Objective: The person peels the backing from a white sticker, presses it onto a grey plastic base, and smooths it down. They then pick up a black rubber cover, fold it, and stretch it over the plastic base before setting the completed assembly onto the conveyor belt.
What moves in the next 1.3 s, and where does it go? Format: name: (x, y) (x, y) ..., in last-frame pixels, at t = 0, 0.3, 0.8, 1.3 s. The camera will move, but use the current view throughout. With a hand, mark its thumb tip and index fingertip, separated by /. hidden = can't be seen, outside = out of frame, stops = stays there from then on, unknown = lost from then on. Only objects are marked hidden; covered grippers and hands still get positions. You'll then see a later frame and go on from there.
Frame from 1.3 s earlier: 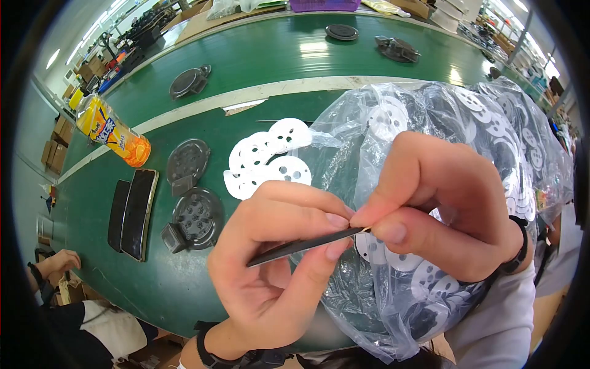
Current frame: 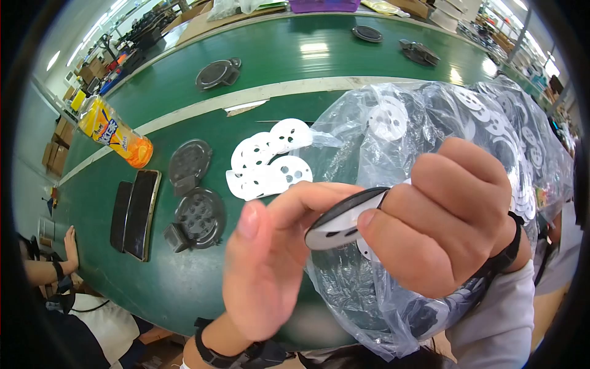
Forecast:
black round adhesive pad with holes: (345, 212) (317, 222) (156, 133) (218, 140)
white sticker backing paper: (343, 228) (335, 249) (255, 180) (233, 204)
left hand: (250, 209)/(341, 187) (289, 191)/(299, 199) (116, 144)/(130, 139) (156, 142)/(193, 139)
right hand: (379, 206)/(381, 202) (381, 237)/(371, 251) (271, 162)/(268, 147) (305, 105)/(287, 125)

